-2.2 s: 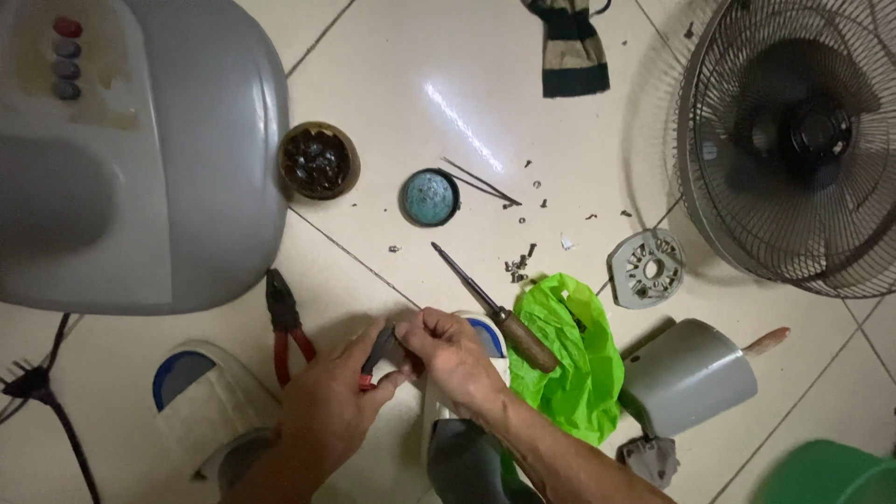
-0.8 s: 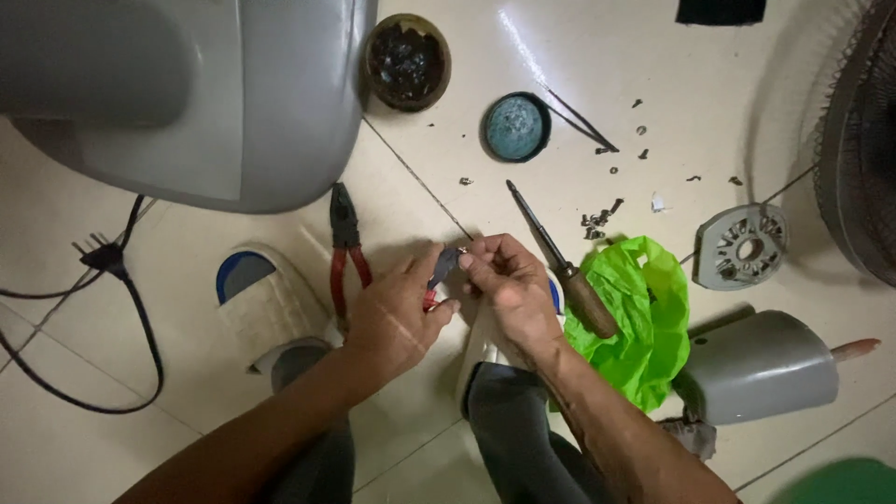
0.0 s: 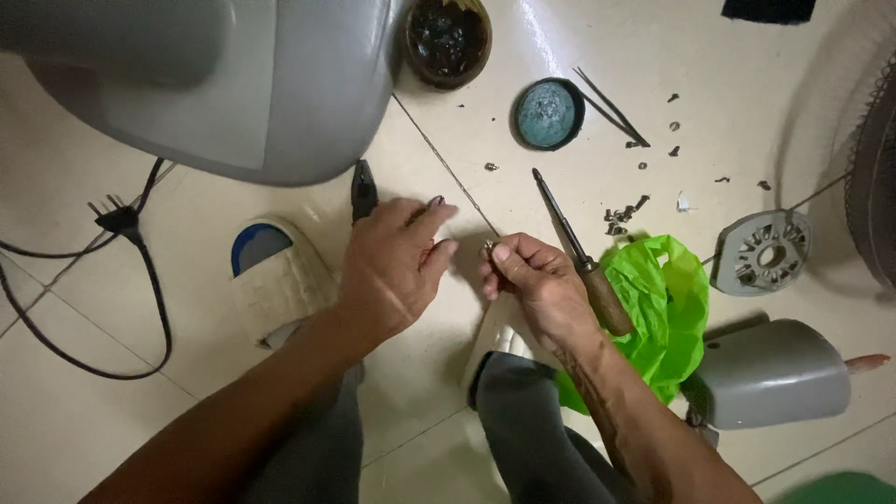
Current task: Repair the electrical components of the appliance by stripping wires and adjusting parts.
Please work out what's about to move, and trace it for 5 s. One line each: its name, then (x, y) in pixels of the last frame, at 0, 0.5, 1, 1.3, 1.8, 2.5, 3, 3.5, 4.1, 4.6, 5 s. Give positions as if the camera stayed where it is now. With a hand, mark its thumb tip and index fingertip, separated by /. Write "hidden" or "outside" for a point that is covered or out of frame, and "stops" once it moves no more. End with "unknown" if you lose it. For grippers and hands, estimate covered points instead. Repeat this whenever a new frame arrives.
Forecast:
small metal screw: (490, 246) (478, 258) (479, 262) (476, 261) (477, 262) (474, 261) (476, 268) (480, 267) (485, 268) stops
left hand: (449, 245)/(453, 204) (478, 254)/(492, 244) (478, 269)/(488, 254) (478, 267)/(487, 255) (470, 267)/(479, 256) (474, 272)/(481, 257) (473, 275)/(481, 261) (473, 282)/(485, 274) (491, 281)/(496, 266) (488, 281)/(501, 266) (482, 283)/(491, 275)
right hand: (493, 244)/(484, 257) (482, 259)/(477, 267) (485, 265)/(481, 270) (483, 264)/(480, 268) (488, 253)/(479, 267) (481, 261)/(479, 271) (481, 274)/(481, 266) (486, 269)/(488, 272) (492, 273)/(494, 278) (493, 277)/(492, 278) (493, 279)/(494, 285)

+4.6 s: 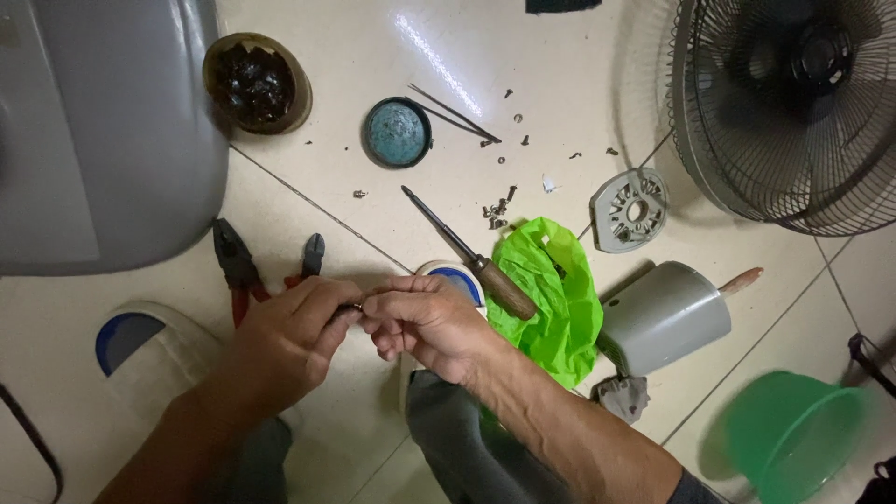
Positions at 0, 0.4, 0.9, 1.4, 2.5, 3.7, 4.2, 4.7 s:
left hand: (357, 315)/(366, 297) (353, 318)/(361, 308) (356, 322)/(356, 313) (362, 331)/(356, 313) (341, 303)/(351, 283) (346, 311)/(357, 295) (338, 302)/(348, 290) (336, 294)/(341, 281)
right hand: (366, 308)/(366, 309) (365, 311)/(367, 316) (368, 309)/(368, 313) (371, 318)/(368, 320) (360, 298)/(359, 297) (363, 295)/(369, 308) (364, 294)/(361, 292) (356, 294)/(353, 286)

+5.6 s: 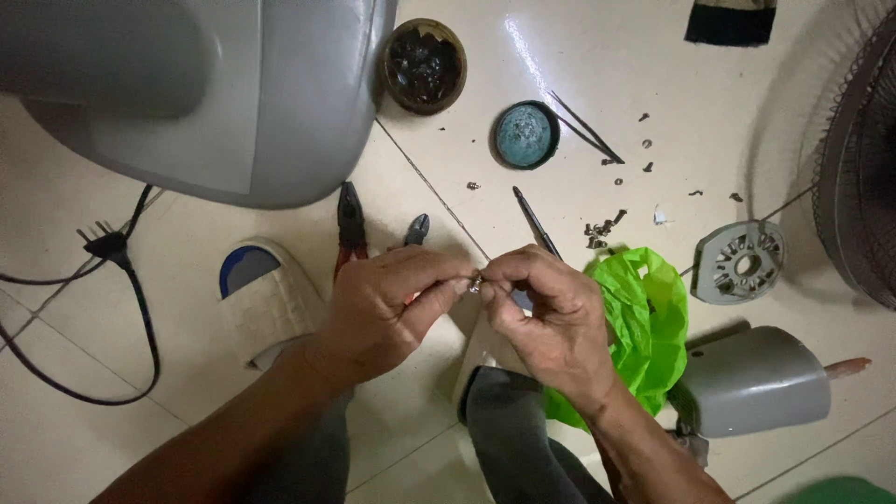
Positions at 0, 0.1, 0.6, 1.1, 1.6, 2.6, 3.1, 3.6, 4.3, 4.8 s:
small metal screw: (476, 283) (477, 283) (479, 279) (472, 285) (478, 290) (471, 297) (478, 300) (474, 263) (499, 234) (511, 240)
green plastic bag of screws: (638, 328) (638, 328) (638, 328) (638, 328) (638, 328) (638, 328) (638, 328) (636, 329) (655, 339) (649, 341)
left hand: (464, 270)/(478, 269) (466, 275)/(483, 273) (472, 285)/(481, 265) (468, 293)/(468, 274) (469, 299)/(470, 281) (464, 298)/(470, 282) (475, 305)/(474, 295) (484, 262)/(474, 269) (509, 242)/(507, 224) (621, 358)/(648, 351)
right hand: (483, 284)/(483, 284) (486, 284)/(487, 284) (482, 281)/(482, 273) (476, 291)/(473, 289) (474, 292)/(478, 294) (468, 298)/(471, 298) (480, 303)/(477, 294) (642, 328)/(667, 307) (616, 360)/(613, 341) (653, 361)/(697, 333)

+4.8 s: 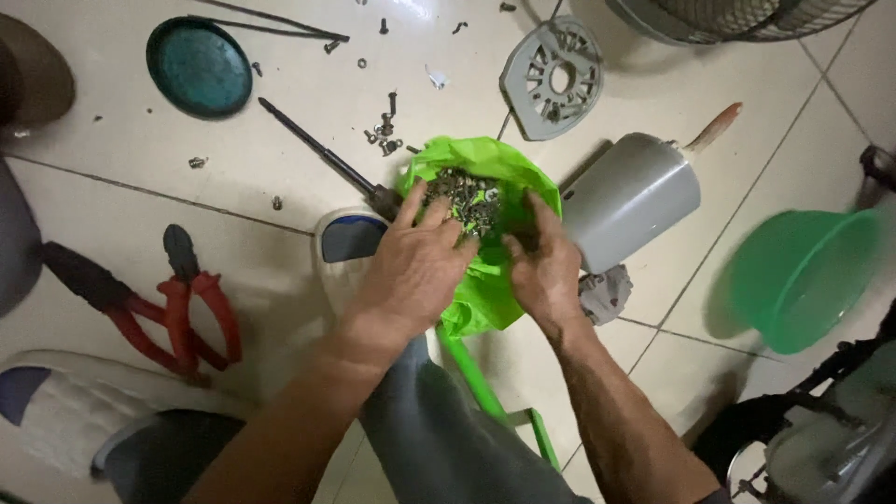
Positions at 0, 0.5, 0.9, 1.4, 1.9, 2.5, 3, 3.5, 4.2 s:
left hand: (456, 262)/(476, 240) (437, 297)/(445, 280) (439, 292)/(449, 279) (438, 294)/(450, 282) (452, 308)/(451, 297) (446, 277)/(457, 255) (442, 281)/(455, 264) (443, 289)/(456, 260) (449, 296)/(446, 291)
right hand: (504, 241)/(529, 189) (486, 223)/(496, 208) (510, 224)/(510, 219) (508, 226)/(508, 224) (475, 257)/(497, 244) (501, 232)/(511, 233) (487, 237)/(494, 229) (486, 235)/(495, 228) (472, 246)/(497, 238)

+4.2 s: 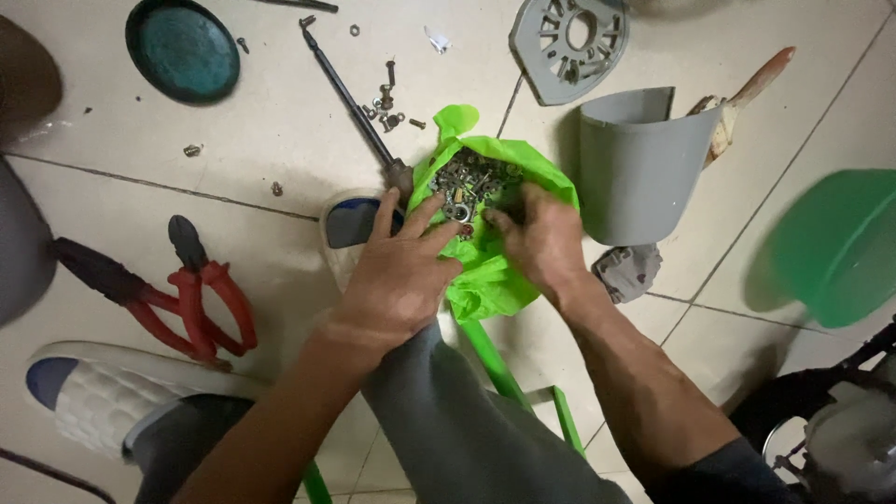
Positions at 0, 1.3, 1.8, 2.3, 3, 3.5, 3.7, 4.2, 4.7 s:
small red washer: (466, 231) hidden (475, 225) (484, 221) (483, 225) (478, 226) (474, 228) (469, 227) (459, 231)
left hand: (458, 279)/(455, 274) (472, 301)/(467, 274) (476, 294)/(471, 261) (483, 288)/(477, 249) (477, 248)/(480, 217) (474, 239)/(473, 220) (471, 224)/(470, 219) (471, 228)/(469, 218) (461, 233)/(457, 228)
right hand: (482, 225)/(510, 214) (467, 232)/(479, 226) (491, 215)/(495, 226) (499, 222)/(501, 217) (496, 229)/(487, 213) (488, 231)/(481, 216) (486, 231)/(475, 226) (480, 230)/(473, 227) (471, 232)/(466, 222)

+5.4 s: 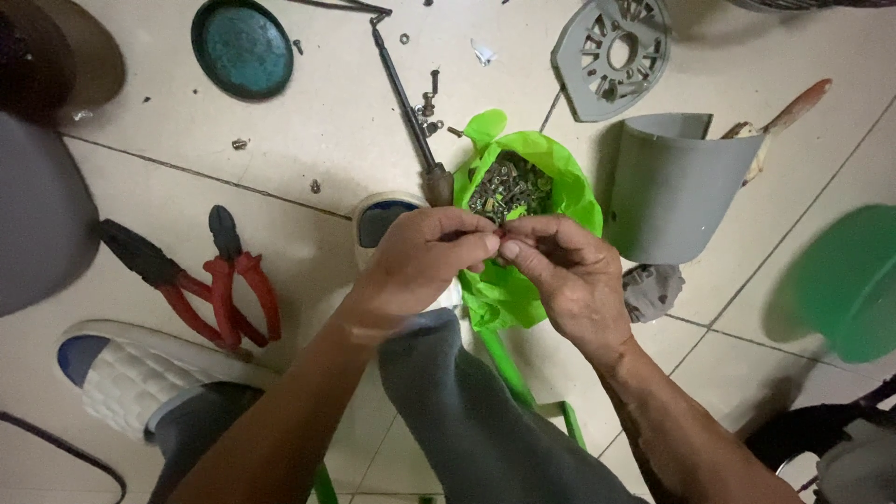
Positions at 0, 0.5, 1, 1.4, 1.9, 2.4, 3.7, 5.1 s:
small red-handled diagonal cutters: (232, 265) (232, 265) (232, 265) (232, 265) (232, 265) (232, 265) (232, 265) (226, 292)
small red washer: (500, 235) (505, 239) (505, 238) (503, 238) (490, 244) (484, 248) hidden (157, 275)
left hand: (494, 239)/(497, 234) (500, 240)/(496, 225) (501, 238)/(494, 226) (499, 240)/(495, 220) (483, 235)/(484, 235) (479, 259)/(475, 230) (171, 353)/(192, 320) (143, 295)/(159, 265)
right hand: (505, 244)/(504, 226) (505, 240)/(503, 224) (515, 237)/(506, 236) (511, 239)/(505, 241) (499, 249)/(494, 249) (494, 250)/(489, 242) (244, 345)/(267, 315) (200, 385)/(146, 356)

